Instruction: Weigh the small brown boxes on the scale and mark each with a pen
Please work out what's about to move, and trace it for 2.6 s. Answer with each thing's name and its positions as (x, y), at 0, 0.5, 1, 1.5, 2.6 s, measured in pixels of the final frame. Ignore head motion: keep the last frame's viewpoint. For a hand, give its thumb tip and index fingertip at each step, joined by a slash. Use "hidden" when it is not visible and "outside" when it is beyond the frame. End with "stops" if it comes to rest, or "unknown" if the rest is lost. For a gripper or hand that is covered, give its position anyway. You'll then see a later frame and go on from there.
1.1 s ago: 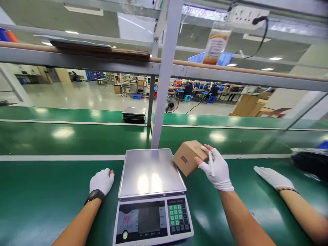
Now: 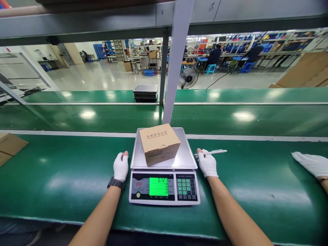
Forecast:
white pen: (212, 152) (192, 115) (169, 112) (170, 112) (172, 112)
left hand: (126, 152)/(127, 158) (154, 150)/(135, 126) (157, 144)/(143, 125) stops
right hand: (198, 149)/(197, 156) (169, 122)/(172, 129) (156, 120)/(159, 128) (158, 119)/(160, 127) (160, 119)/(161, 128)

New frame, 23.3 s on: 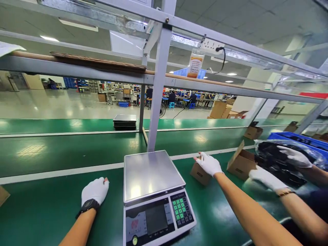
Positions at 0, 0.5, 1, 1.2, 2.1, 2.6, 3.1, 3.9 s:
small brown cardboard box: (201, 172) (195, 176) (200, 181) (200, 182) (154, 164) stops
white pen: hidden hidden hidden (202, 181) (177, 146) (196, 183) (203, 163) (159, 138)
left hand: (106, 178)/(104, 187) (106, 181)/(103, 191) (106, 203)/(103, 215) (108, 203)/(104, 214) (114, 197)/(109, 207) (112, 198)/(107, 209) (107, 204)/(105, 214) (149, 181)/(147, 172)
right hand: (195, 157)/(199, 153) (187, 160)/(190, 156) (188, 170)/(190, 159) (198, 186)/(194, 168) (173, 150)/(172, 145) (185, 177)/(182, 179) (188, 161)/(186, 166) (150, 144)/(153, 151)

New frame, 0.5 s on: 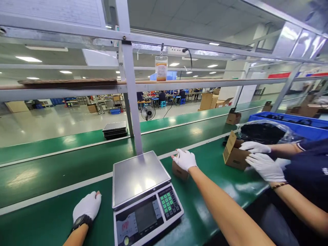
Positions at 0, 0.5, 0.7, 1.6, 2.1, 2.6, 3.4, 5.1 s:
small brown cardboard box: (181, 169) (185, 173) (185, 174) (135, 165) (135, 165) (135, 165) (135, 167) (114, 169)
white pen: hidden hidden (188, 173) (158, 145) (183, 176) (184, 156) (139, 141) (141, 157)
left hand: (99, 192)/(97, 202) (100, 213)/(99, 225) (102, 212)/(100, 224) (108, 205)/(104, 216) (105, 206)/(102, 218) (95, 212)/(96, 222) (131, 182)/(128, 174) (123, 174)/(106, 168)
right hand: (173, 156)/(177, 151) (175, 165)/(176, 154) (184, 178)/(180, 162) (154, 150)/(154, 145) (173, 172)/(172, 175) (171, 156)/(171, 162) (131, 148)/(135, 154) (137, 160)/(136, 159)

